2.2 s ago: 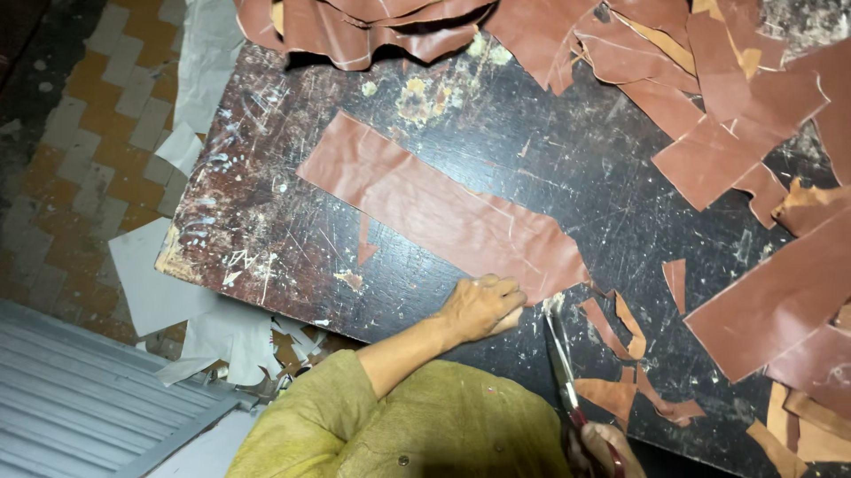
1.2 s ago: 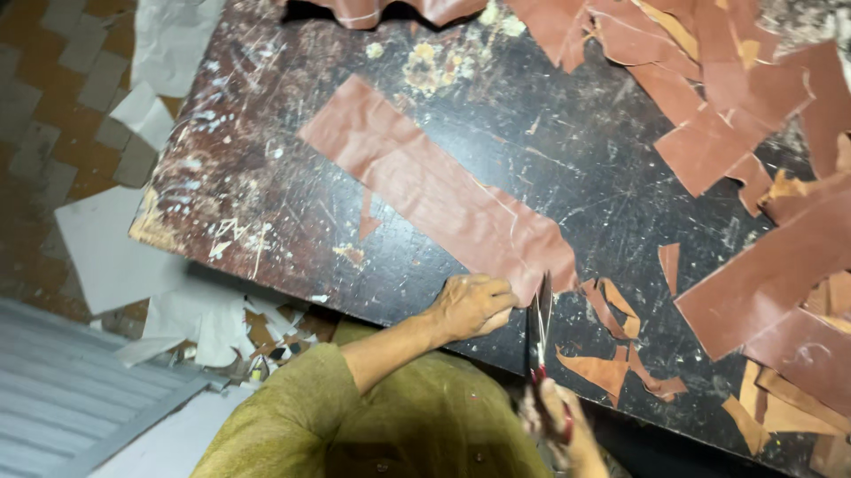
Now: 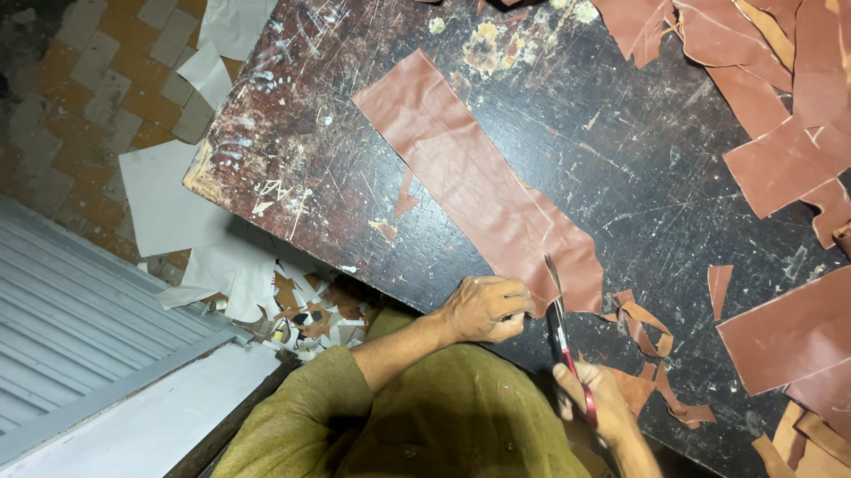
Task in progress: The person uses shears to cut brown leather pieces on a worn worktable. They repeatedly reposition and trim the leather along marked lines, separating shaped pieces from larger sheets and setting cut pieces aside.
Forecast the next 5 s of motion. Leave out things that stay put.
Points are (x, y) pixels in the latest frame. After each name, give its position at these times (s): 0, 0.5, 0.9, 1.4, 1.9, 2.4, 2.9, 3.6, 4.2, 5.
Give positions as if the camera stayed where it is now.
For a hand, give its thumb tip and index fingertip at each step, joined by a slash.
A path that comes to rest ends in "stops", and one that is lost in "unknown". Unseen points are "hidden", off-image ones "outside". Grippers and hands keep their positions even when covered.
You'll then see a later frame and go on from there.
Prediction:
red-handled shears: (562, 339) (547, 325) (512, 319) (525, 290) (627, 326) (569, 308) (566, 303) (555, 275) (550, 256) (535, 229)
brown leather strip: (472, 183) (472, 182) (468, 177) (466, 171) (460, 184) (474, 189) (480, 192) (484, 197) (484, 197) (487, 233)
left hand: (519, 318)/(528, 311) (517, 308)/(526, 304) (499, 291)/(507, 283) (503, 288)/(513, 286) (526, 288)/(515, 263) (516, 289)/(520, 280) (521, 292)/(520, 286) (522, 297)/(522, 292) (522, 305)/(530, 300) (512, 197)/(513, 185)
right hand: (556, 367)/(562, 393) (534, 335)/(529, 362) (502, 318)/(488, 346) (517, 291)/(497, 312) (597, 349)/(592, 361) (567, 338)/(578, 356) (559, 331)/(580, 355) (540, 290)/(554, 319) (534, 273)/(540, 295) (525, 250)/(539, 280)

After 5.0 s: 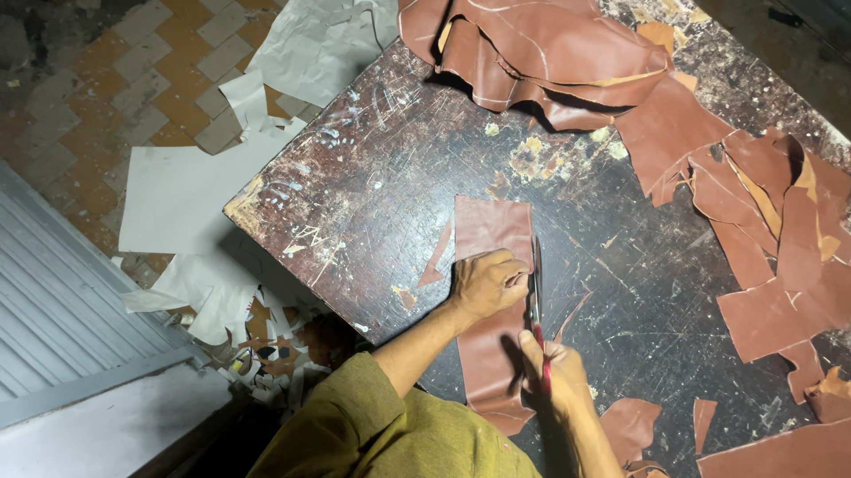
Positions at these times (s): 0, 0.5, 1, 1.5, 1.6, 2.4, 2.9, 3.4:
red-handled shears: (537, 319) (540, 315) (537, 300) (568, 336) (599, 380) (512, 458) (506, 447) (501, 432)
brown leather strip: (493, 312) (494, 316) (496, 317) (491, 315) (498, 310) (603, 277) (600, 281) (595, 284)
left hand: (523, 284)/(526, 273) (520, 283)/(524, 275) (519, 287)/(525, 276) (519, 274)/(519, 266) (536, 268)/(540, 254) (496, 388)/(505, 369) (494, 381)/(504, 381) (490, 384)/(502, 381)
right hand: (524, 336)/(532, 368) (526, 327)/(533, 356) (520, 312)/(531, 343) (556, 351)/(551, 376) (580, 391)/(572, 411) outside (499, 471)/outside (490, 450)/outside

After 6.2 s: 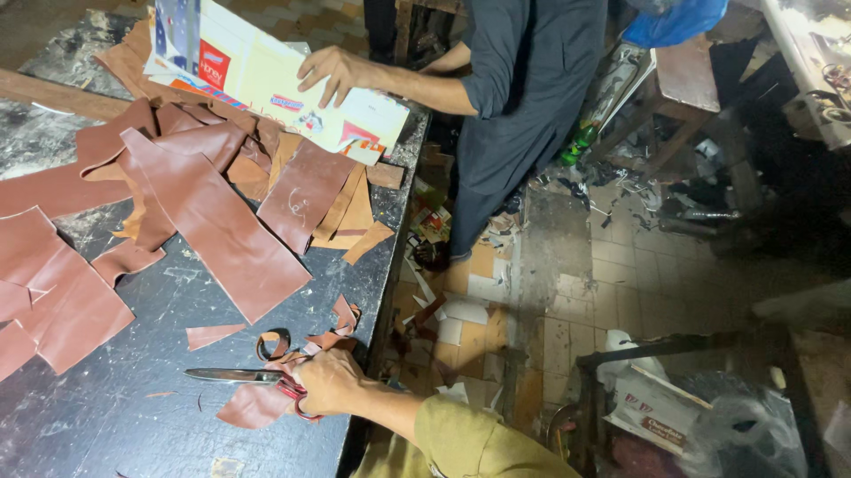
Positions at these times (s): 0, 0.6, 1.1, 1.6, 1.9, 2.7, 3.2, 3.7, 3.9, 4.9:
red-handled shears: (266, 377) (263, 380) (269, 376) (280, 372) (323, 308) (303, 273) stops
brown leather strip: hidden hidden outside (28, 321) (69, 327) stops
bunch of small leather scraps: (282, 374) (282, 374) (282, 374) (282, 374) (282, 374) (271, 448) (277, 470) outside outside hidden
right hand: (291, 412)/(309, 385) (295, 410)/(313, 387) (299, 405)/(307, 387) (292, 404)/(313, 382) (328, 345)/(340, 341) (308, 386)/(298, 382) (281, 404)/(256, 383) outside outside (254, 470)/(247, 471)

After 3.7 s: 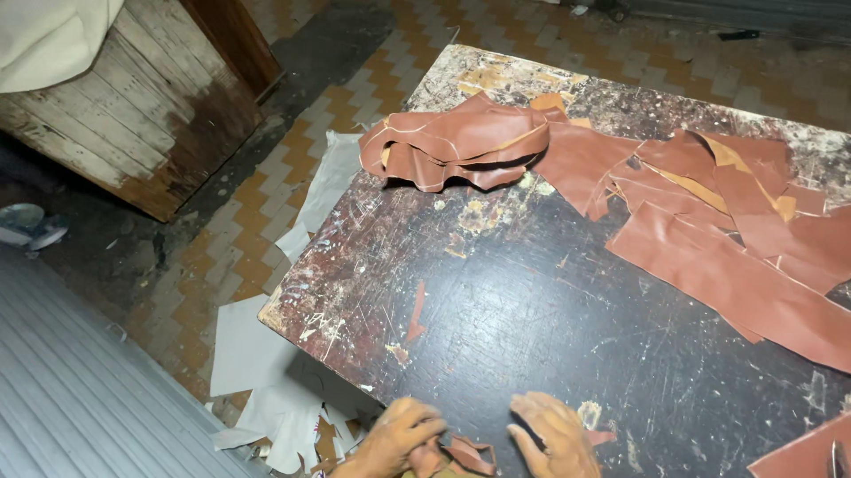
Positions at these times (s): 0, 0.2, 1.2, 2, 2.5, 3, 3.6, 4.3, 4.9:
large chalk-marked brown leather piece: hidden hidden hidden hidden (613, 393) (575, 430) (498, 299) (483, 311) (492, 325)
folded brown leather sheet: (455, 143) (455, 143) (459, 154) (466, 157) stops
bunch of small leather scraps: (436, 458) (355, 437) hidden hidden hidden hidden hidden hidden hidden
left hand: (431, 450)/(444, 426) (338, 460)/(360, 404) (503, 185)/(490, 181) unknown
right hand: (520, 429)/(522, 406) (552, 418)/(551, 405) (589, 455)/(589, 447) (593, 466)/(594, 464) outside/(694, 472) outside outside/(745, 468) (662, 422)/(663, 431) (652, 456)/(662, 477)

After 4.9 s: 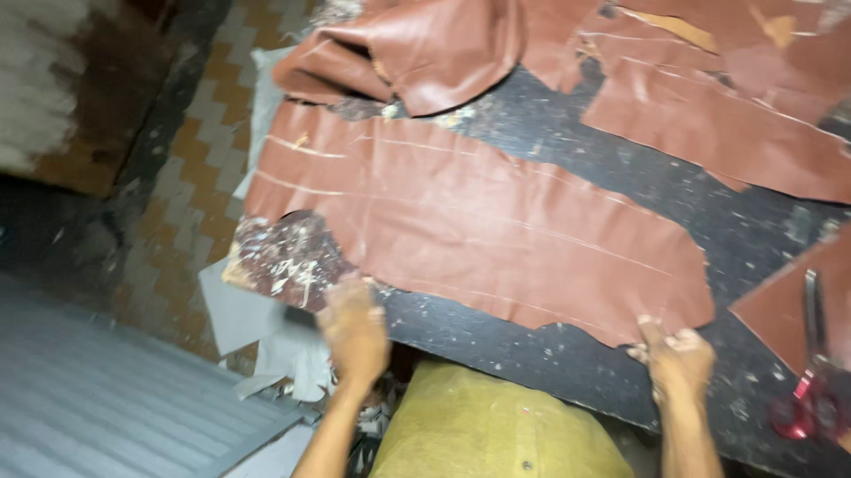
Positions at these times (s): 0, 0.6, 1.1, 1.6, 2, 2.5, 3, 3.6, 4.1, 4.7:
red-handled shears: (812, 365) (814, 377) (659, 466) (634, 411) (643, 405) (654, 390) (706, 404) (692, 381) (659, 355) (608, 333)
left hand: (376, 314)/(356, 284) (541, 334)/(557, 318) (606, 351)/(614, 346) (608, 356)/(621, 350) (604, 355)/(623, 350) (606, 357)/(620, 351) (615, 378)/(593, 370) (607, 362)/(607, 359) (607, 366)/(611, 365) (609, 373)/(612, 376)
right hand: (644, 317)/(654, 333) (747, 389)/(778, 386) outside (615, 417)/(600, 441) (623, 408)/(613, 438) (632, 405)/(627, 430) (732, 433)/(751, 449) (709, 414)/(744, 419) (674, 390)/(703, 389) (629, 362)/(652, 366)

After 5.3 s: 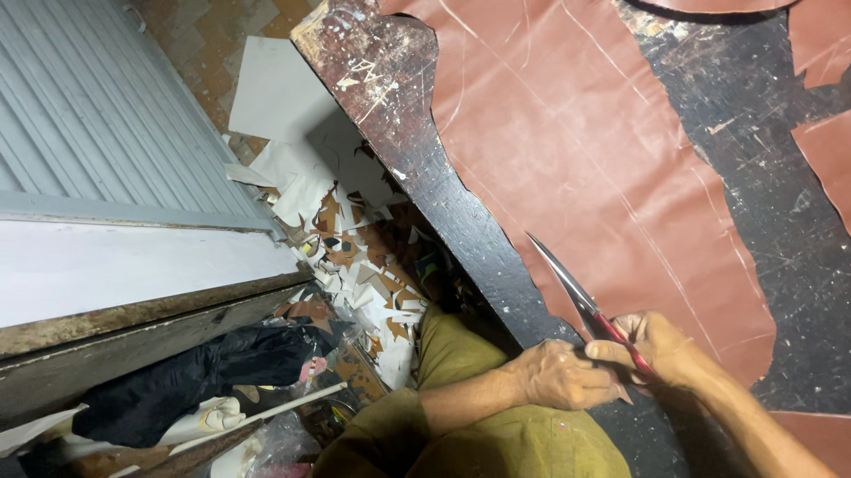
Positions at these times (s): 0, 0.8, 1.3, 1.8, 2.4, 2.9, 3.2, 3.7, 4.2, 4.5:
red-handled shears: (592, 312) (548, 252) (532, 233) (503, 234) (650, 424) (632, 471) (645, 469) (558, 398) (563, 340) (569, 346)
large chalk-marked brown leather piece: (585, 173) (575, 151) (571, 147) (578, 154) (575, 144) (573, 147) (588, 155) (741, 247) (714, 224) (711, 221)
left hand: (617, 392)/(606, 390) (606, 393)/(599, 393) (605, 390)/(598, 392) (585, 395)/(589, 389) (543, 261)/(547, 254) (720, 336)/(789, 291) (772, 351)/(786, 360) (633, 186)/(642, 183) (550, 269)/(564, 262) (548, 267)/(562, 260)
right hand: (588, 344)/(612, 366) (548, 285)/(584, 297) (522, 260)/(554, 275) (491, 268)/(532, 278) (600, 419)/(591, 429) (578, 449)/(568, 461) (591, 423)/(578, 435) (571, 410)/(545, 427) (551, 357)/(540, 384) (549, 369)/(554, 398)

